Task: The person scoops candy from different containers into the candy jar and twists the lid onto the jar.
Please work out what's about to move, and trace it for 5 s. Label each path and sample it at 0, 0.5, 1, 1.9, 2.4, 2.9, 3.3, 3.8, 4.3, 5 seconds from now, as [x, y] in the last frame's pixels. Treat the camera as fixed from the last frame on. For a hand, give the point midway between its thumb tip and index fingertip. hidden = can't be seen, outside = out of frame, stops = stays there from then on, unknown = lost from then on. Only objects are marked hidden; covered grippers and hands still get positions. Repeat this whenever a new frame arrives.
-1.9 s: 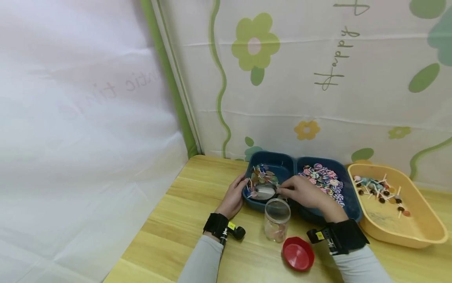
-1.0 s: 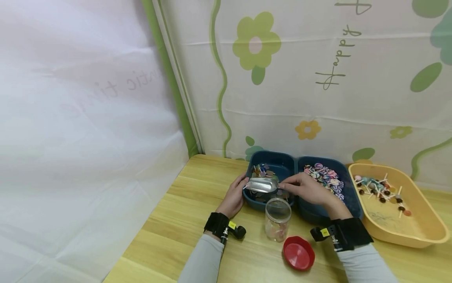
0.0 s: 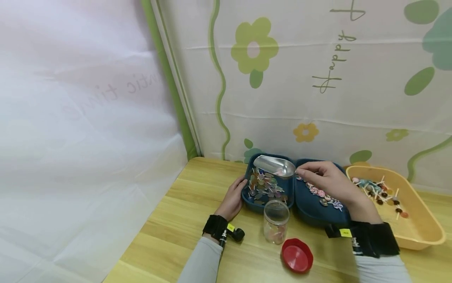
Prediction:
metal scoop: [275, 166] [290, 170] [306, 188] [310, 205] [308, 193] [294, 192] [288, 194] [284, 194] stops
pink lollipop: [280, 173] [298, 177] [317, 194] [286, 209] hidden hidden hidden hidden hidden hidden
right hand: [300, 175] [318, 178] [337, 189] [338, 203] [332, 194] [309, 195] [297, 197] [292, 197] stops

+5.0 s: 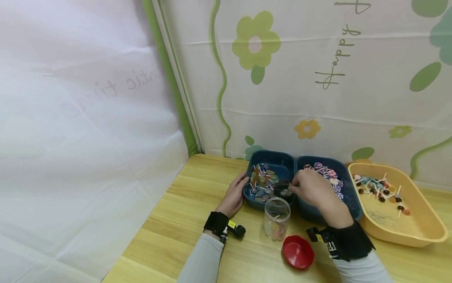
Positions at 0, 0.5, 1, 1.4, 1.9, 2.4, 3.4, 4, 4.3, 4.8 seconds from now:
metal scoop: [282, 190] [267, 187] [264, 191] [263, 186] [265, 182] [269, 176] [295, 170] [311, 203] [313, 203] [307, 184]
bunch of pink lollipops: hidden hidden [252, 193] [250, 188] [251, 182] [256, 176] [303, 174] [306, 208] [281, 209] hidden
right hand: [291, 193] [281, 191] [277, 193] [280, 191] [281, 187] [284, 181] [325, 175] [338, 201] [340, 201] [330, 187]

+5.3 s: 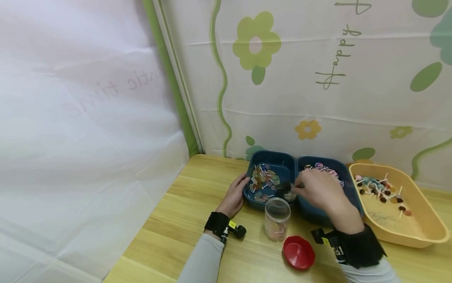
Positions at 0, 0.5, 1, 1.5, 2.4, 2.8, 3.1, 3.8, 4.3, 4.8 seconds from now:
metal scoop: [286, 192] [265, 194] [264, 194] [264, 194] [264, 189] [266, 185] [267, 185] [269, 181] [286, 169] [299, 170]
bunch of yellow lollipops: hidden [254, 196] [255, 196] [254, 195] [254, 190] [255, 187] [257, 186] [258, 182] [282, 170] [308, 175]
right hand: [293, 194] [276, 199] [281, 199] [281, 198] [283, 193] [285, 190] [285, 190] [287, 186] [310, 176] [326, 177]

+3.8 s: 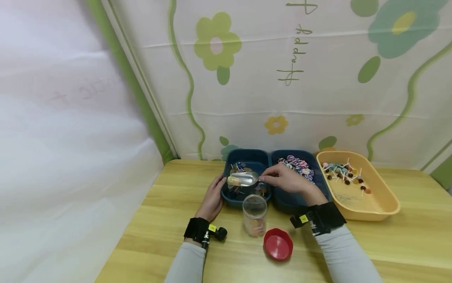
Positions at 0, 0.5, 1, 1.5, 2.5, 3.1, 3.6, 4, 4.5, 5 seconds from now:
metal scoop: [244, 178] [258, 165] [270, 165] [274, 173] [275, 191] [281, 195] [279, 184] [270, 180] [261, 183] [254, 184]
bunch of yellow lollipops: [234, 181] [255, 167] [278, 168] [283, 176] [283, 193] [259, 204] hidden hidden hidden hidden
right hand: [261, 181] [280, 169] [294, 169] [299, 175] [299, 186] [302, 190] [302, 182] [287, 179] [273, 181] [263, 186]

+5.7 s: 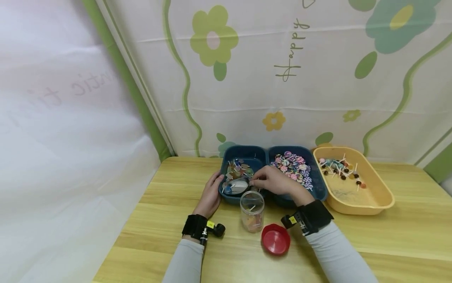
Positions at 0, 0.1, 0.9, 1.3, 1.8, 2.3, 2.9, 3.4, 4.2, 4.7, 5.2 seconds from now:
metal scoop: [237, 186] [236, 185] [238, 178] [238, 177] [240, 175] [243, 172] [252, 157] [263, 162] [275, 190] [278, 194] [278, 194]
pair of pink and blue lollipops: [227, 189] [226, 188] [227, 182] [229, 180] [231, 178] [233, 174] [255, 161] [267, 165] [277, 193] [269, 201] hidden
right hand: [251, 186] [252, 186] [253, 181] [255, 179] [257, 178] [260, 175] [273, 162] [287, 165] [298, 184] [300, 188] [299, 190]

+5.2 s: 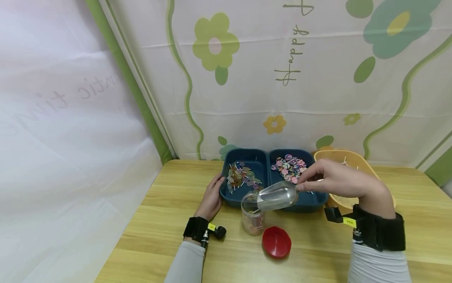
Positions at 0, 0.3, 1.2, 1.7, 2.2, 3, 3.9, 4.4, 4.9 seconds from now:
metal scoop: [278, 196] [278, 194] [267, 182] [242, 191] [239, 188] [240, 177] [253, 169] [271, 184] [278, 194]
orange lollipop: hidden hidden hidden [228, 193] [225, 192] [227, 181] [262, 173] [280, 188] [264, 201]
right hand: [299, 191] [299, 190] [279, 182] [253, 194] [254, 191] [257, 182] [276, 171] [295, 182] [299, 191]

